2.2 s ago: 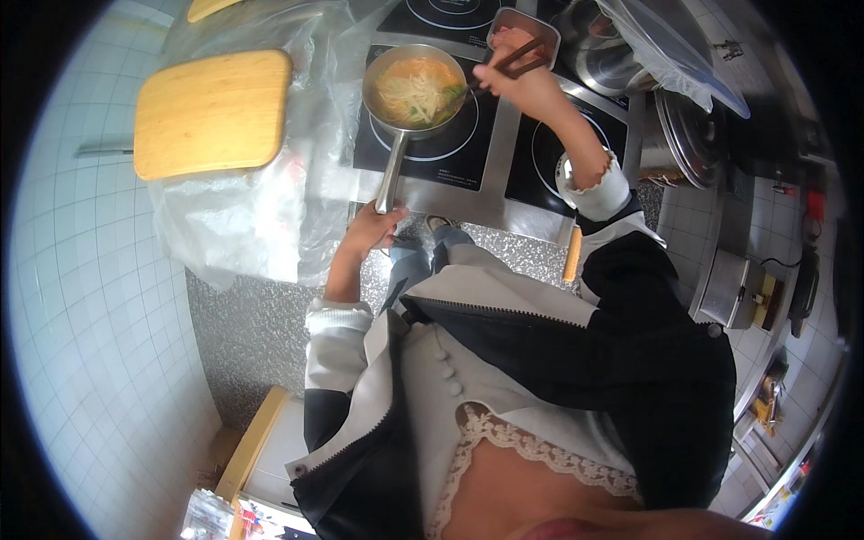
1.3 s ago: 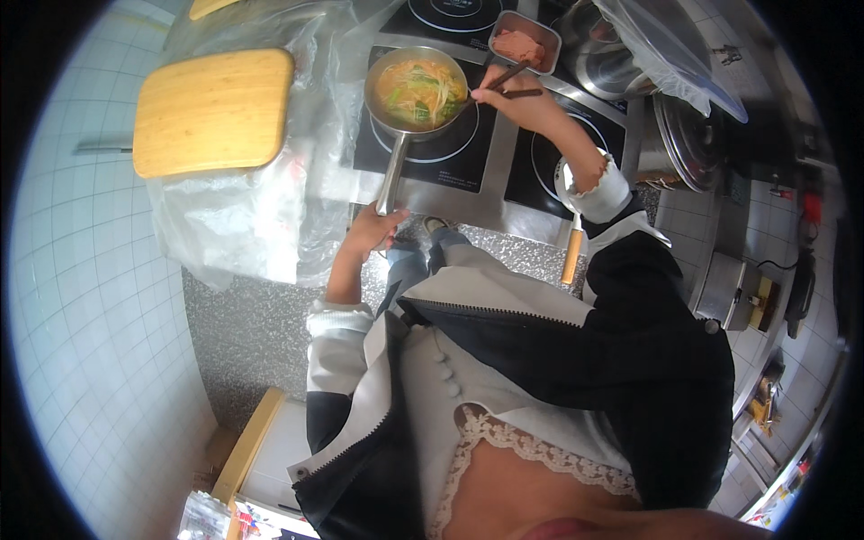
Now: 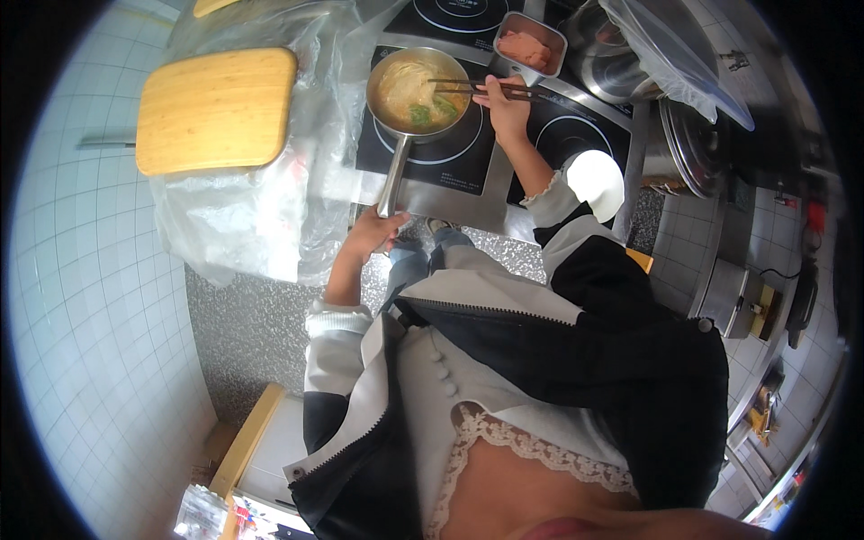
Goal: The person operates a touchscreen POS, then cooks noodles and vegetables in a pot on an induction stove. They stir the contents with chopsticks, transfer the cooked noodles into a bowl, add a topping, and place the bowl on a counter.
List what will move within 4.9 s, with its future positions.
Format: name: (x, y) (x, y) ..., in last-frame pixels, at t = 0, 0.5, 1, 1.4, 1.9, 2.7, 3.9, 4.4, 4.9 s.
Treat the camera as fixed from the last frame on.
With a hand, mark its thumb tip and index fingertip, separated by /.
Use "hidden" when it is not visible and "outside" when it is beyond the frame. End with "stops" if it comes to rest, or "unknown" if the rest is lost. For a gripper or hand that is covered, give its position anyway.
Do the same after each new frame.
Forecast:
dark wooden chopsticks: (479, 86) (490, 102) (517, 79) (508, 75) (476, 96) (471, 51) (472, 72) (494, 75) (486, 71)
right hand: (488, 78)/(491, 83) (512, 98)/(519, 103) (540, 77)/(545, 86) (531, 65)/(532, 71) (470, 89)/(479, 94) (456, 49)/(469, 46) (469, 60)/(477, 64) (490, 66)/(499, 71) (482, 70)/(492, 71)

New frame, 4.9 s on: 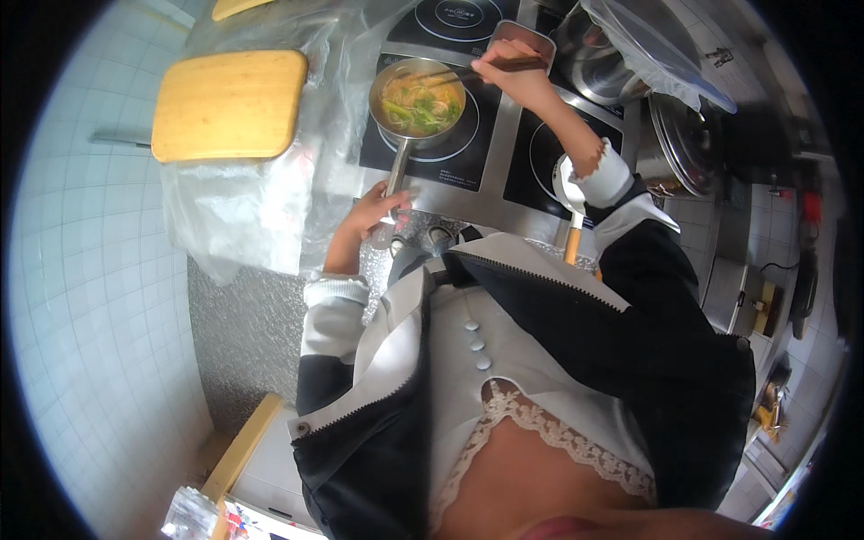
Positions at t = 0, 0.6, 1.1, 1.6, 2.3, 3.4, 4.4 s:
dark wooden chopsticks: (479, 70) (411, 72) (472, 94) (465, 96) (467, 119) hidden hidden
left hand: (407, 192)/(404, 192) (378, 204)/(378, 200) (349, 213)/(352, 208) (335, 214)/(338, 209) (317, 213)/(321, 208) (577, 307)/(589, 315) (536, 495)/(538, 480)
right hand: (475, 68)/(484, 71) (397, 83)/(405, 77) (460, 80)/(466, 89) (458, 83)/(465, 94) (469, 117)/(472, 120) (570, 307)/(582, 285) (540, 483)/(544, 467)

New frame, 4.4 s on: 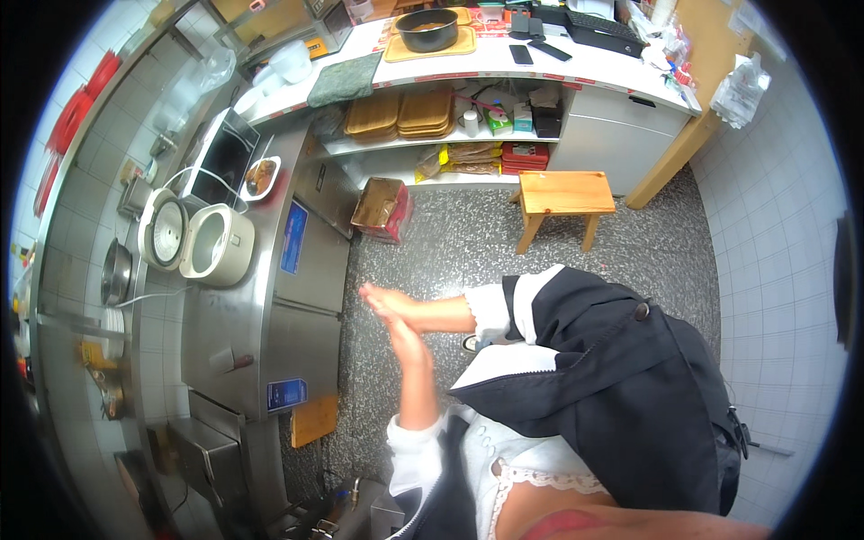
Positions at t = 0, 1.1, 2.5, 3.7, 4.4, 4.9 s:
left hand: (376, 310)/(370, 296) (402, 337)/(392, 332) (415, 308)/(409, 295) outside (741, 501)/(746, 497) (637, 501)/(634, 501)
right hand: (363, 284)/(359, 288) (282, 262)/(287, 272) (345, 187)/(337, 187) (748, 402)/(746, 432) (779, 347)/(791, 368) outside

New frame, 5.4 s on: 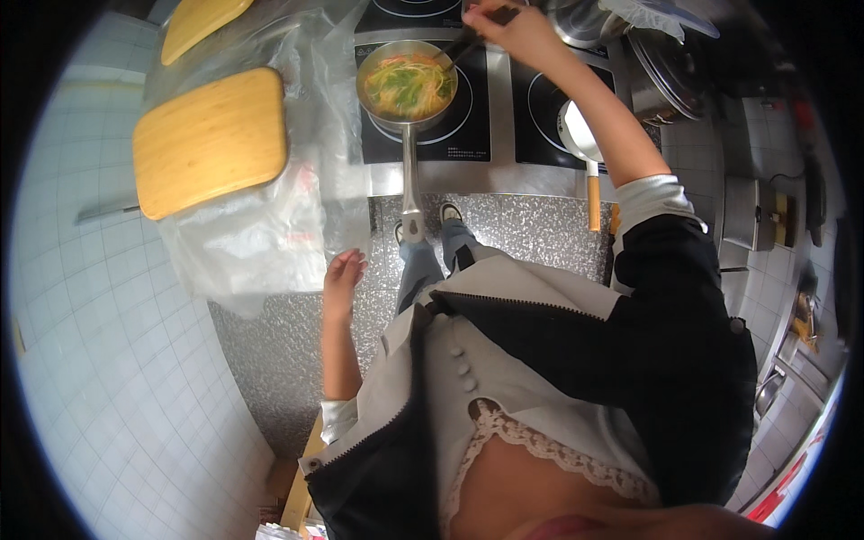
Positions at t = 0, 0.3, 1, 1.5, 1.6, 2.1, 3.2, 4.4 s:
dark wooden chopsticks: (471, 36) (450, 55) (441, 31) (446, 48) (426, 67) (483, 54) (466, 98) (501, 59)
left hand: (353, 256)/(356, 251) (354, 235)/(358, 230) (377, 223)/(382, 219) (385, 217)/(389, 214) (396, 207)/(399, 206) (433, 177)/(426, 190) stops
right hand: (471, 26)/(481, 26) (463, 27)/(472, 38) (453, 18)/(457, 21) (454, 33)/(462, 34) (425, 58)/(430, 56) (472, 46)/(484, 47) (465, 107)/(472, 101) (521, 52)/(525, 58)

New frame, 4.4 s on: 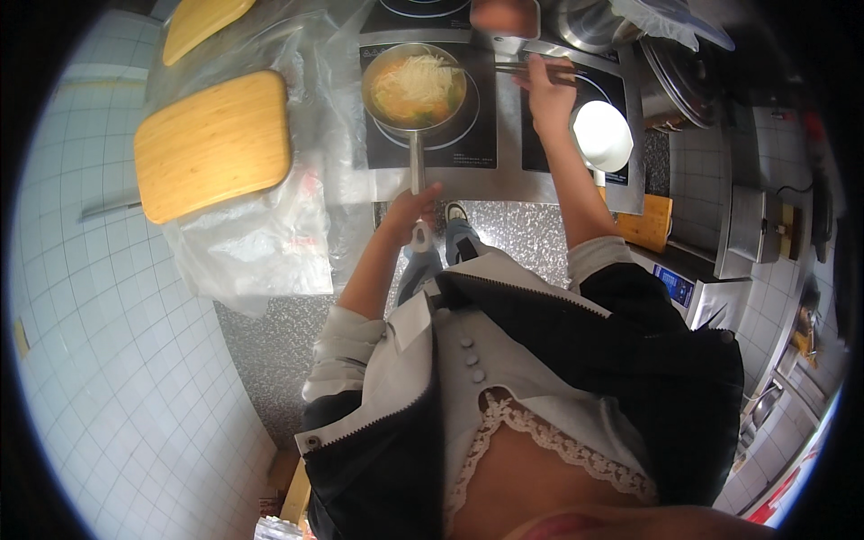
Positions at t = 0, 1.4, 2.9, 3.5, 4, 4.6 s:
dark wooden chopsticks: (510, 67) (467, 73) (453, 66) (485, 86) (492, 95) (476, 57)
right hand: (531, 59)/(535, 64) (462, 53)/(472, 58) (450, 61)/(459, 57) (492, 83)/(497, 83) (529, 96)/(528, 100) (492, 49)/(496, 54)

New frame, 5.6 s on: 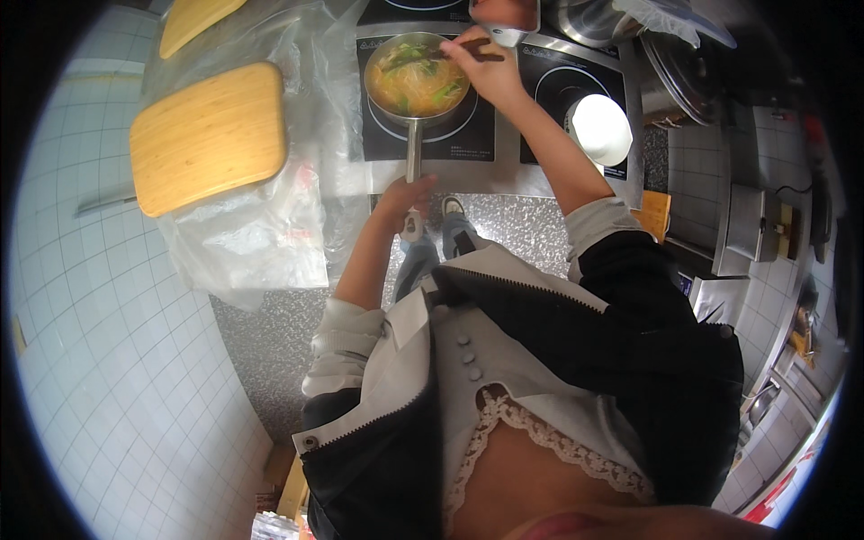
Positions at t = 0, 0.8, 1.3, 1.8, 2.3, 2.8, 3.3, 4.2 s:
dark wooden chopsticks: (448, 53) (482, 47) (501, 62) (486, 77) (487, 91) (519, 56) (479, 65) (455, 63)
right hand: (447, 49)/(455, 48) (474, 50)/(483, 45) (502, 57)/(501, 58) (499, 68)/(500, 71) (523, 89)/(524, 94) (557, 58)/(557, 63) (488, 57)/(495, 60) (463, 48)/(469, 50)

